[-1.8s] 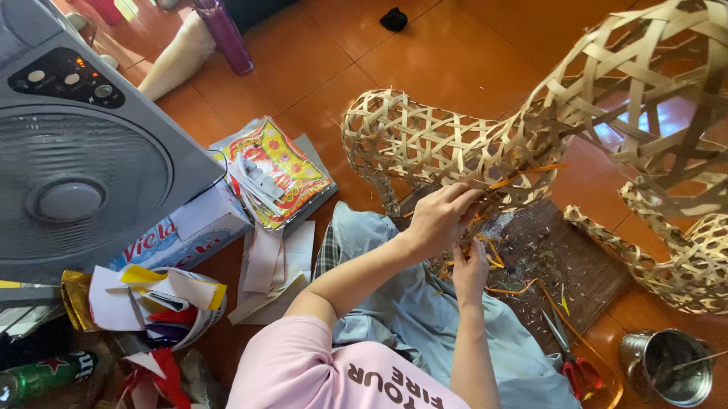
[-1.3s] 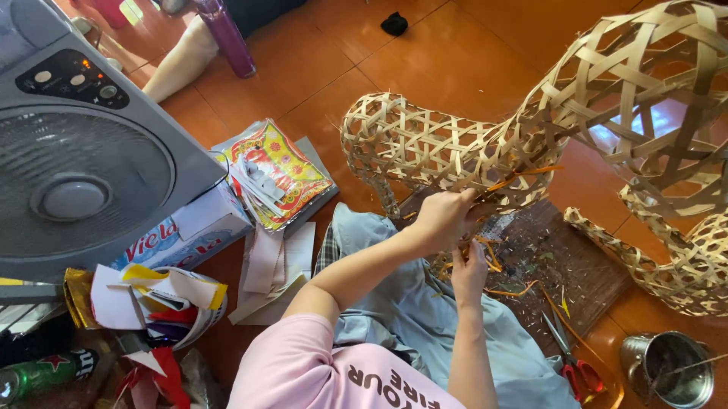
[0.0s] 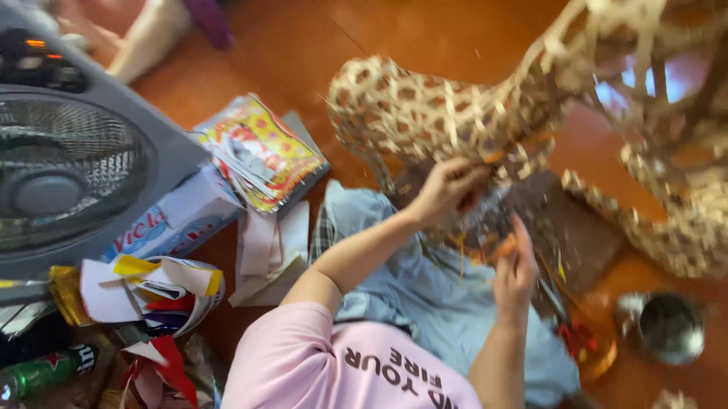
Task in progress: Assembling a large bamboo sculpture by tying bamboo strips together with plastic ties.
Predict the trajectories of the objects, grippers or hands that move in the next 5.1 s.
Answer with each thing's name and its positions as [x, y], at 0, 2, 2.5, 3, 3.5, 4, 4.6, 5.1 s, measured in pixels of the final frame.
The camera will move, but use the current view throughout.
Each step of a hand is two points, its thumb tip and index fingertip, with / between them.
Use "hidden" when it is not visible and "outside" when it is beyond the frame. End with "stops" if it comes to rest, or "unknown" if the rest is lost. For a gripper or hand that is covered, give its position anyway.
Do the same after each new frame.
large woven bamboo sculpture: [518, 102] [491, 95] [500, 105] [496, 103] [516, 124] [516, 120] [532, 128] [521, 132]
orange plastic tie: [483, 244] [442, 221] [448, 212] [532, 235] [519, 284] [514, 211] [501, 223] [515, 211]
left hand: [483, 171]/[481, 185] [476, 178]/[477, 174] [484, 195]/[488, 174] [480, 193]/[483, 179] [488, 185]/[493, 183] [487, 177]/[489, 189] [498, 212]/[502, 185] [497, 200]/[497, 186]

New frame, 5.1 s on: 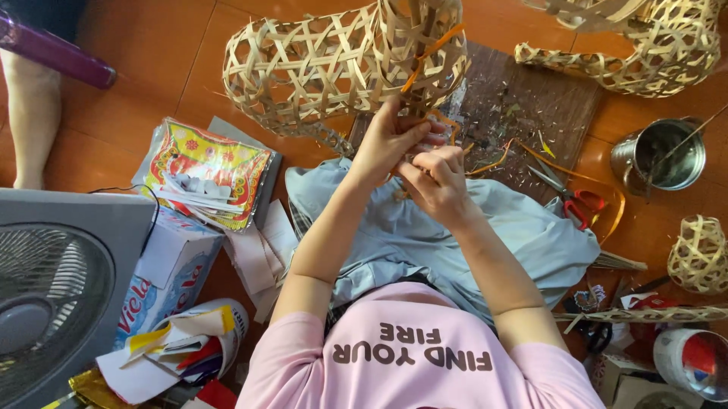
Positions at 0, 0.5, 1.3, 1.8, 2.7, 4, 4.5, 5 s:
large woven bamboo sculpture: [412, 40] [411, 42] [418, 45] [422, 44] [424, 51] [418, 45] [414, 44] [424, 42]
orange plastic tie: [446, 127] [430, 122] [434, 108] [434, 110] [429, 110] [417, 104] stops
left hand: [426, 124]/[419, 109] [410, 111]/[421, 117] [419, 113]/[418, 128] [420, 115]/[420, 128] [424, 117]/[425, 129] [416, 119]/[420, 128] [400, 112]/[402, 93] [403, 110]/[404, 99]
right hand: [400, 171]/[397, 164] [441, 135]/[448, 136] [441, 116]/[449, 126] [447, 117]/[454, 128] [444, 129]/[446, 114] [433, 113]/[425, 83] [432, 113]/[419, 91] [438, 112]/[426, 79]

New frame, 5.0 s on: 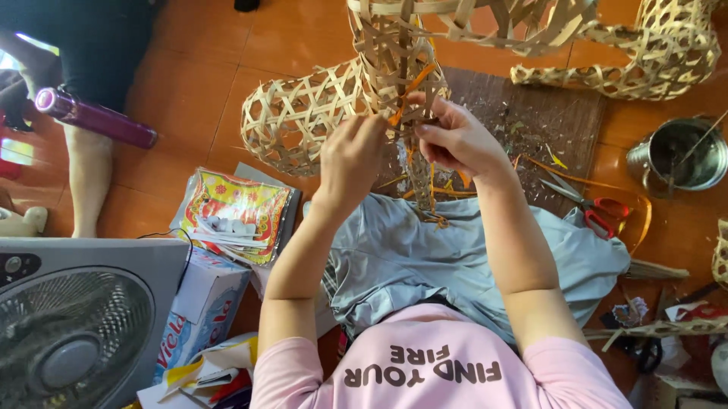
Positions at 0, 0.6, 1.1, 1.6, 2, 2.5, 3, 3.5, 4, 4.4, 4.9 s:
large woven bamboo sculpture: [395, 68] [382, 57] [371, 52] [374, 56] [387, 54] [377, 59] [374, 62] [367, 67] [367, 49] [369, 57] [375, 78]
orange plastic tie: [396, 118] [399, 142] [404, 139] [398, 113] [402, 122] [392, 155] [387, 137] [399, 123] [403, 105] [384, 120] [396, 125]
left hand: [383, 129]/[382, 119] [402, 144]/[399, 132] [399, 144]/[390, 136] [398, 141]/[397, 124] [384, 141]/[382, 134] [397, 134]/[391, 132] [395, 127]/[388, 121] [390, 143]/[390, 130] [384, 126]/[380, 105] [382, 141]/[373, 124] [392, 147]/[383, 150]
right hand: [418, 127]/[405, 100] [413, 156]/[414, 108] [400, 143]/[401, 141] [410, 124]/[404, 116] [430, 118]/[436, 118] [413, 132]/[419, 129] [404, 137]/[413, 130] [429, 123]/[426, 114] [395, 139]/[390, 123] [390, 135]/[387, 126] [411, 115]/[425, 116]

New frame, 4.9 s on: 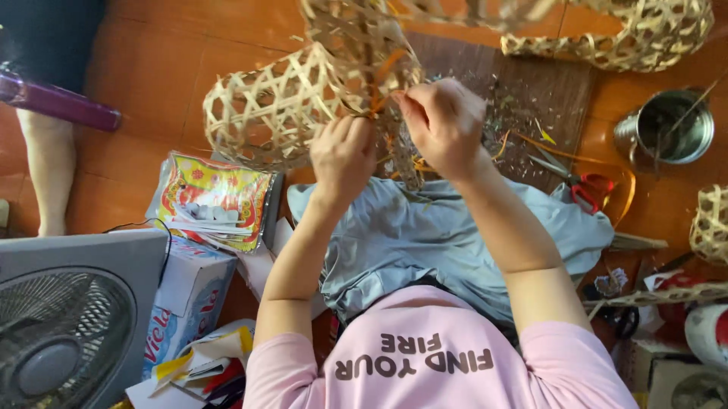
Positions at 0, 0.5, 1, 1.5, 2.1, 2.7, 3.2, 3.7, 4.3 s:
large woven bamboo sculpture: [353, 57] [332, 77] [316, 101] [287, 83] [361, 56] [351, 44] [351, 6] [331, 0] [444, 66]
orange plastic tie: [378, 108] [401, 168] [309, 137] [339, 133] [371, 130] [367, 140] [358, 78] stops
red-handled scissors: [578, 184] [578, 184] [584, 182] [594, 182] [438, 196] [393, 158] [461, 181] hidden hidden
left hand: [374, 131]/[365, 134] [333, 144]/[338, 141] [308, 149]/[304, 160] [321, 167]/[322, 160] [361, 153]/[353, 153] [352, 157]/[349, 154] [346, 161]/[342, 153] [374, 127]/[337, 102] [385, 122]/[387, 88]
right hand: [393, 97]/[408, 98] [512, 182]/[521, 169] [609, 202]/[611, 196] [598, 193]/[612, 191] [437, 228]/[428, 206] [400, 184]/[377, 171] [442, 198]/[438, 169] unknown

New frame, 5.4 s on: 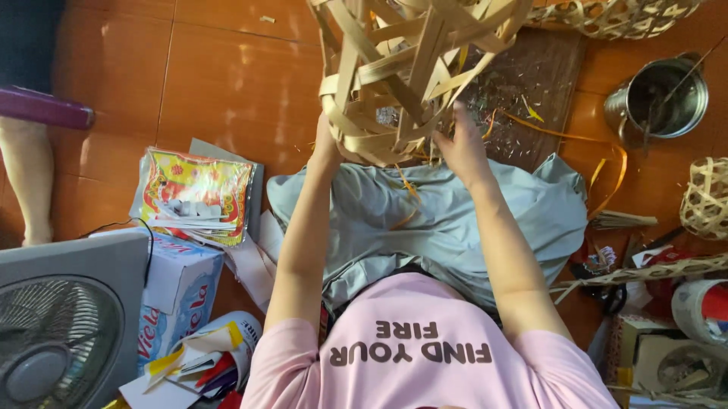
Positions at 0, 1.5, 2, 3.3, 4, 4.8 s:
large woven bamboo sculpture: [409, 62] [406, 115] [399, 82] [420, 62] [420, 62] [433, 40]
orange plastic tie: hidden hidden hidden [469, 225] [430, 173] [444, 83]
left hand: [344, 100]/[354, 97] [365, 110]/[365, 98] [333, 104]/[338, 92] [375, 156]/[371, 146] [421, 191]/[421, 175] [397, 94]/[392, 69]
right hand: [432, 132]/[446, 104] [428, 127]/[440, 101] [429, 131]/[441, 95] [472, 176]/[468, 167] [452, 167]/[448, 163] [464, 101]/[468, 108]

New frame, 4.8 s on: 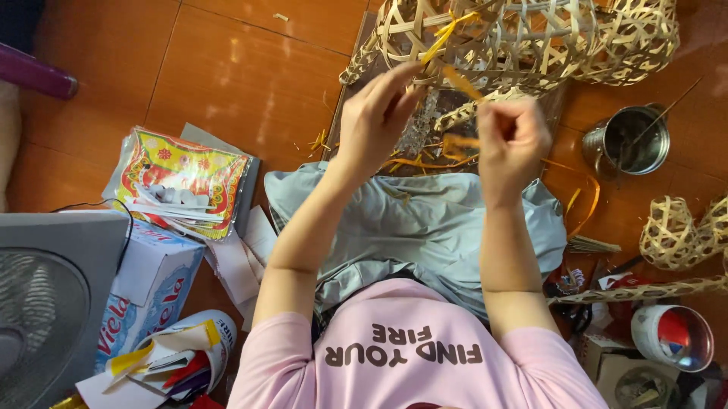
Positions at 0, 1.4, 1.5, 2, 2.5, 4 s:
large woven bamboo sculpture: [466, 40] outside outside outside outside outside
orange plastic tie: [461, 89] [437, 62] [439, 68] [452, 78] [418, 132] [426, 139]
left hand: [418, 93]/[417, 69] [414, 62]/[427, 46] [421, 69]/[427, 62] [445, 93]/[464, 76] [433, 96]/[437, 88] [433, 76]/[423, 67]
right hand: [476, 109]/[479, 116] [465, 85]/[476, 61] [465, 80]/[474, 63] [453, 104]/[457, 94] [453, 109]/[462, 100] [433, 84]/[446, 65]

